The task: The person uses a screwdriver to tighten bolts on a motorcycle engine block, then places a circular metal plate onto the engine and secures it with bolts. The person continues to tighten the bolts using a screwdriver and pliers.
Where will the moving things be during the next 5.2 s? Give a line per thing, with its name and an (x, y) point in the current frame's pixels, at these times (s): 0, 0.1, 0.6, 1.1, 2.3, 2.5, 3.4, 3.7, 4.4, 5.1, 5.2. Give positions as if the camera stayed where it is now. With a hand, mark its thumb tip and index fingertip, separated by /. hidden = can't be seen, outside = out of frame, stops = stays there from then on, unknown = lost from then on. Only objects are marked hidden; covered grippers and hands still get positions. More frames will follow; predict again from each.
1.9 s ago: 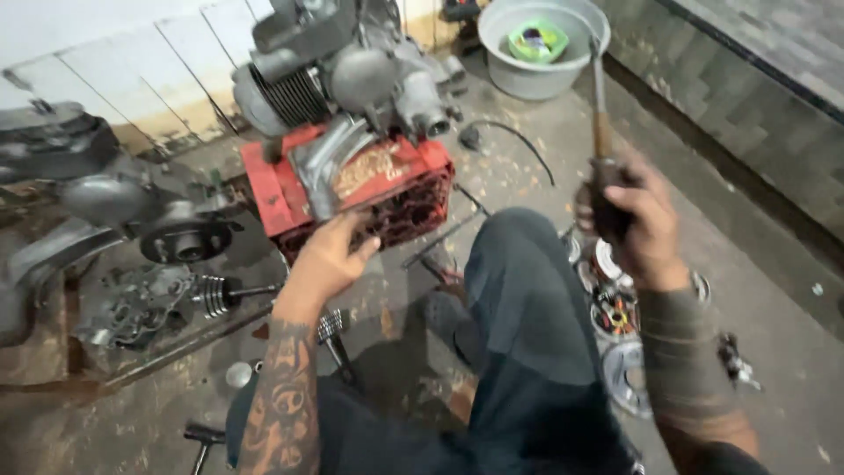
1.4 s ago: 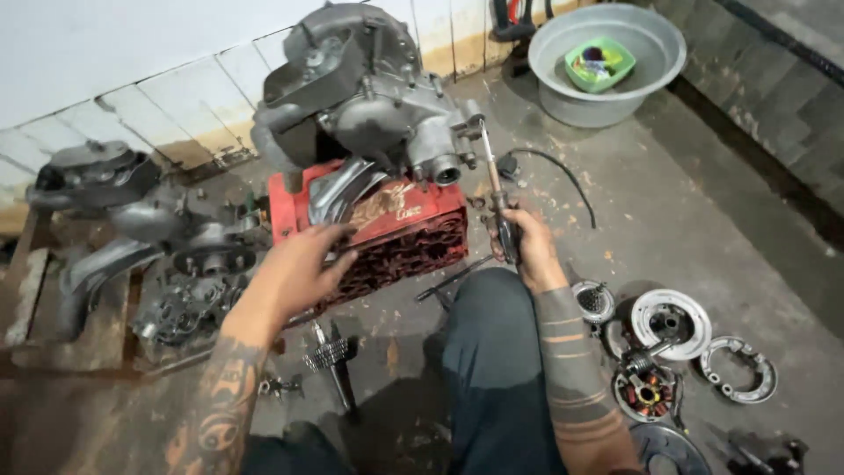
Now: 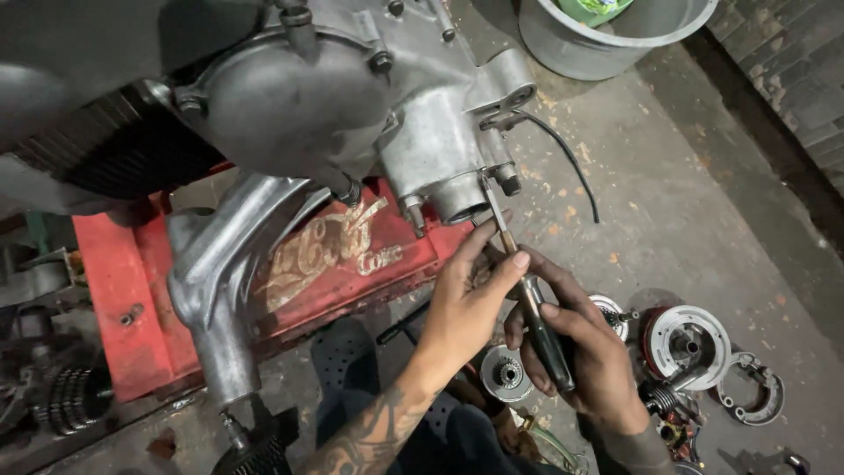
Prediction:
screwdriver with dark handle and brown shaft sleeve: (522, 280) (523, 279) (522, 279) (520, 276) (521, 287) (519, 280) (536, 288) (532, 299) (534, 294) (542, 289) (536, 292)
left hand: (523, 262)/(516, 216) (522, 261)/(513, 213) (518, 263)/(507, 223) (518, 262)/(503, 226) (525, 287)/(523, 253) (503, 269)/(502, 222) (542, 281)/(529, 234) (542, 297)/(543, 269) (537, 304)/(533, 239) (526, 301)/(498, 221) (522, 294)/(512, 234)
right hand: (549, 307)/(522, 251) (549, 304)/(522, 250) (548, 306)/(522, 250) (549, 307)/(521, 253) (559, 325)/(528, 296) (569, 336)/(527, 307) (583, 306)/(525, 321) (557, 345)/(534, 343) (580, 337)/(531, 325) (590, 323)/(530, 333) (584, 332)/(527, 332)

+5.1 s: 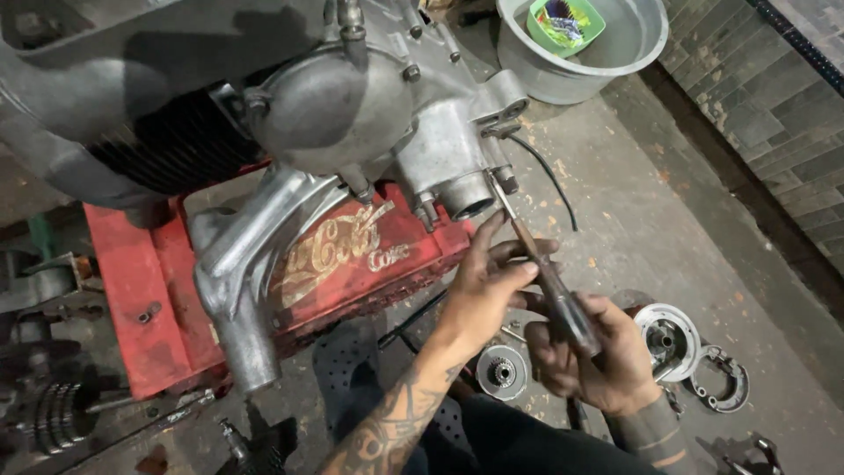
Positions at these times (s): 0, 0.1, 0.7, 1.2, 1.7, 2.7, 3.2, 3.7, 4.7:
screwdriver with dark handle and brown shaft sleeve: (541, 264) (536, 265) (537, 264) (527, 262) (525, 270) (467, 285) (471, 277) stops
left hand: (529, 271)/(502, 206) (525, 265)/(515, 217) (544, 243)/(485, 177) (530, 223)/(489, 176) (512, 230)/(486, 190) (360, 264)/(363, 252) (361, 263)/(364, 247) (392, 250)/(395, 242) (464, 259)/(466, 263)
right hand: (581, 294)/(531, 303) (577, 299)/(528, 301) (575, 302)/(535, 284) (560, 311)/(525, 282) (558, 331)/(528, 307) (498, 329)/(463, 310) (500, 321)/(465, 301) (502, 322)/(462, 302) (509, 308)/(478, 304)

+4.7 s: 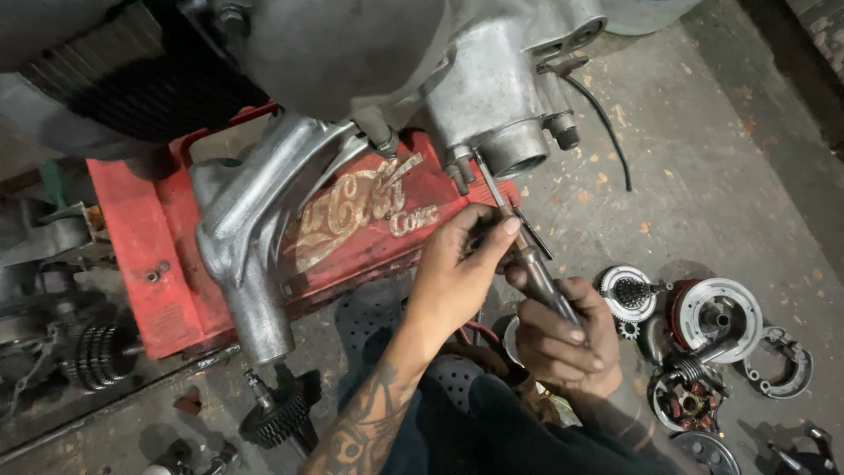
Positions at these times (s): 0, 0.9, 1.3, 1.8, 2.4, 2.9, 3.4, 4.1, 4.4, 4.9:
screwdriver with dark handle and brown shaft sleeve: (522, 244) (507, 258) (506, 256) (495, 260) (507, 259) stops
left hand: (511, 229)/(511, 232) (501, 252)/(510, 221) (502, 258)/(500, 216) (490, 259)/(487, 195) (506, 255)/(499, 194) (516, 257)/(519, 231) (527, 276)/(528, 231) (504, 270)/(496, 210) (503, 280)/(504, 222) (522, 279)/(464, 191)
right hand: (561, 287)/(524, 281) (571, 269)/(503, 302) (561, 300)/(496, 302) (561, 289)/(488, 291) (547, 305)/(502, 314) (551, 315)/(512, 293) (548, 307)/(516, 294) (568, 304)/(509, 322) (573, 291)/(496, 302) (541, 316)/(517, 275)

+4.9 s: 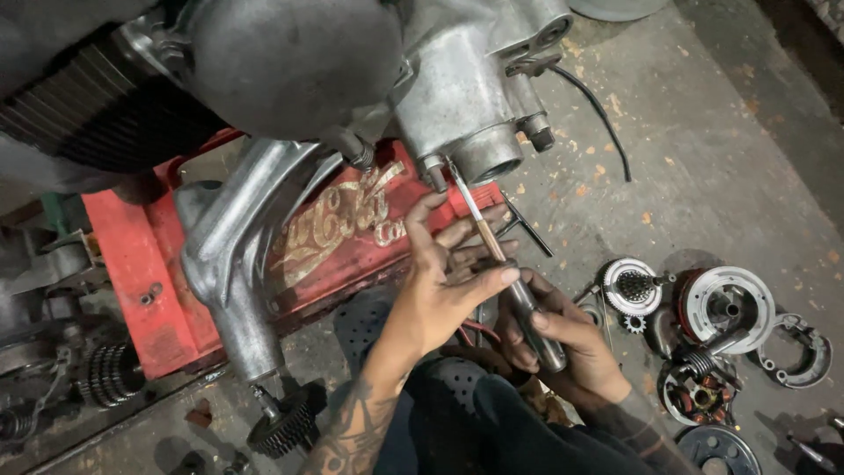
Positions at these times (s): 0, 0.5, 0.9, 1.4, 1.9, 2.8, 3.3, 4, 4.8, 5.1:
screwdriver with dark handle and brown shaft sleeve: (502, 264) (501, 263) (497, 264) (498, 266) (504, 316) (528, 297) (552, 296) (565, 300) (561, 290) (585, 290)
left hand: (510, 283)/(447, 196) (520, 275)/(446, 168) (519, 272)/(446, 170) (510, 269)/(454, 184) (435, 234)/(436, 229) (368, 246)/(369, 224) (473, 280)/(473, 260) (563, 322)/(536, 272) (538, 314)/(500, 266) (554, 317)/(517, 266)
right hand: (535, 318)/(511, 277) (545, 295)/(504, 297) (529, 313)/(492, 272) (534, 323)/(509, 295) (538, 356)/(509, 330) (562, 343)/(533, 311) (577, 334)/(551, 311) (610, 333)/(566, 276) (633, 312)/(582, 270) (663, 308)/(618, 266)

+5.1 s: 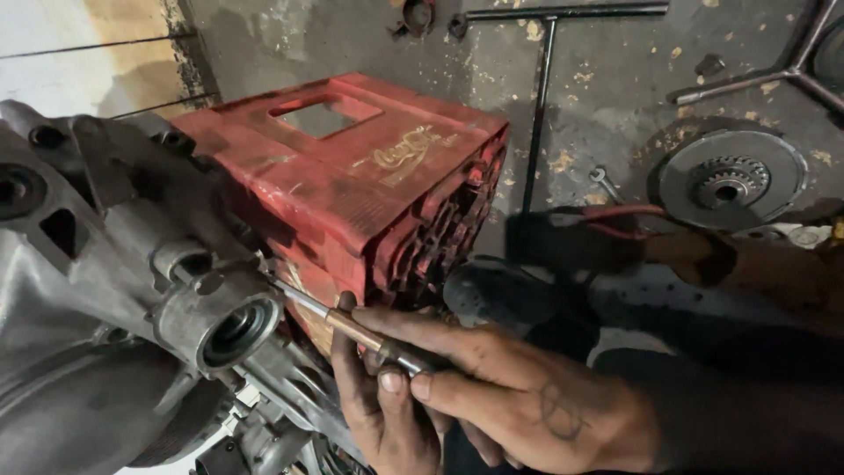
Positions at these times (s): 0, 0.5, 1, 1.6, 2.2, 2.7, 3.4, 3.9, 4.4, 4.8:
screwdriver with dark handle and brown shaft sleeve: (377, 343) (363, 340) (361, 330) (305, 367) (302, 402) (273, 424) (271, 443) (262, 452) (258, 458) (291, 432)
left hand: (393, 373)/(347, 309) (374, 368)/(338, 308) (367, 350)/(348, 286) (291, 378)/(308, 283) (247, 406)/(267, 341) (208, 405)/(201, 344) (225, 436)/(223, 335) (223, 419)/(226, 335) (198, 380)/(159, 322) (213, 356)/(189, 332)
right hand: (425, 381)/(342, 323) (405, 380)/(348, 319) (393, 376)/(342, 307) (343, 457)/(329, 372) (385, 463)/outside (332, 441)/(325, 470) outside outside outside outside

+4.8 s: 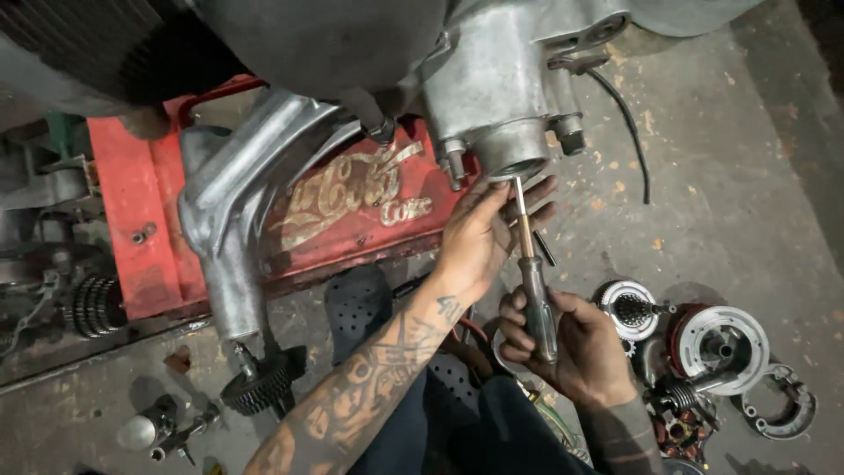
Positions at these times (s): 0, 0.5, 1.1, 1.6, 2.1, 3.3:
screwdriver with dark handle and brown shaft sleeve: (529, 260) (498, 275) (432, 319) (450, 336) outside outside
left hand: (506, 190)/(518, 170) (506, 179)/(524, 164) (507, 191)/(532, 196) (415, 235)/(412, 216) (403, 236)/(399, 216) (416, 453)/(448, 399)
right hand: (555, 294)/(523, 301) (545, 302)/(525, 291) (543, 329)/(511, 319) (561, 363)/(537, 359) (651, 403)/(618, 382) (581, 471)/(586, 461)

